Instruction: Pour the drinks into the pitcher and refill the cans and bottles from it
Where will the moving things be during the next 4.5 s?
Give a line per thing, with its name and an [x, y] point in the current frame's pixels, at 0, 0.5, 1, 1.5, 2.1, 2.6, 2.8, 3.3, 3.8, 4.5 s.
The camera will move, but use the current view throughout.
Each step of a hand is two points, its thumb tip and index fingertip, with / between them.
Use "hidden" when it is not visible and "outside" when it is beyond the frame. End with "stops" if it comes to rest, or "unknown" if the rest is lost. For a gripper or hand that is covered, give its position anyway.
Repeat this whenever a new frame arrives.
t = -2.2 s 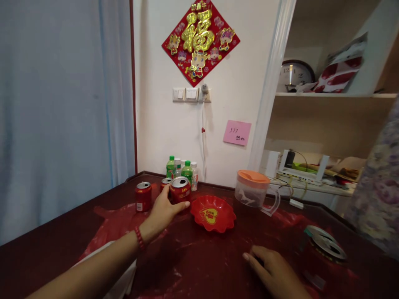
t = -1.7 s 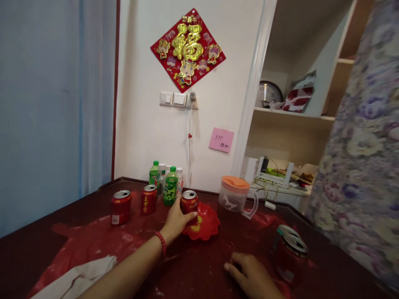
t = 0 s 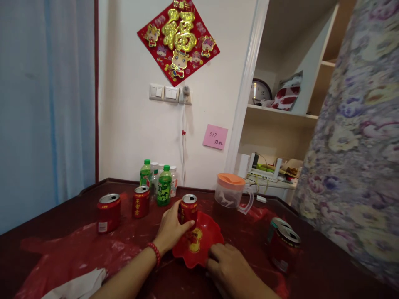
clear pitcher with orange lid: [229, 196] [229, 196] [228, 196] [230, 201] [230, 202] [228, 208] stops
left hand: [191, 220]/[185, 201] [191, 228]/[190, 207] [188, 225]/[187, 204] [187, 229]/[188, 204] [191, 230]/[189, 206] [189, 233]/[189, 207] stops
right hand: [207, 275]/[206, 270] [246, 193]/[253, 192] [246, 193]/[242, 200] [246, 191]/[245, 198] [247, 177]/[249, 188] [237, 178]/[245, 191] [233, 180]/[244, 192] [229, 179]/[241, 190] [229, 179]/[242, 189] [225, 178]/[239, 189]

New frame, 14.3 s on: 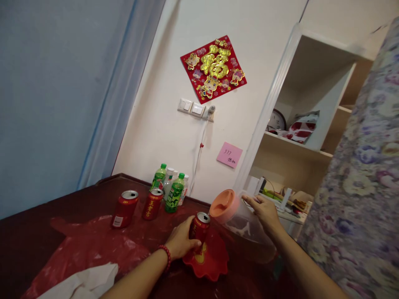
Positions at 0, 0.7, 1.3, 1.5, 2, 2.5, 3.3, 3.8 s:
clear pitcher with orange lid: [242, 226] [242, 227] [241, 228] [241, 230] [239, 234] [241, 224] [239, 217] [238, 214]
right hand: [244, 195]/[254, 207] [243, 196]/[254, 208] [243, 198]/[254, 210] [242, 199]/[255, 212] [245, 205]/[252, 218] [255, 204]/[256, 216] unknown

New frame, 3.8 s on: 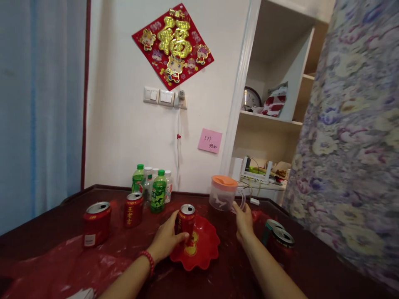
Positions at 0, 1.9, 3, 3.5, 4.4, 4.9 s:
red drink can: [186, 222] [267, 196] [256, 218] stops
red drink can: [133, 210] [133, 210] [133, 210] [133, 210] [187, 189] [190, 227]
left hand: [185, 234]/[184, 211] [180, 216]/[178, 206] [182, 222]/[179, 210] [176, 218]/[178, 213] [173, 219]/[177, 217] [184, 217]/[184, 209]
right hand: [235, 200]/[238, 200] [264, 181]/[268, 182] [242, 179]/[243, 178] [135, 213]/[140, 194] [183, 187]/[190, 172] [188, 221]/[192, 205]

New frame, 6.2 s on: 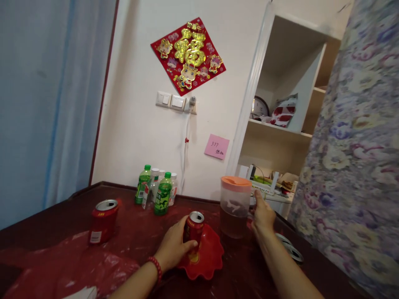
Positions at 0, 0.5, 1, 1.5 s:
clear pitcher with orange lid: [235, 207] [241, 228] [236, 232] [238, 232]
right hand: [256, 191]/[257, 204] [257, 187]/[267, 206] [244, 191]/[256, 209] [241, 194]/[250, 207]

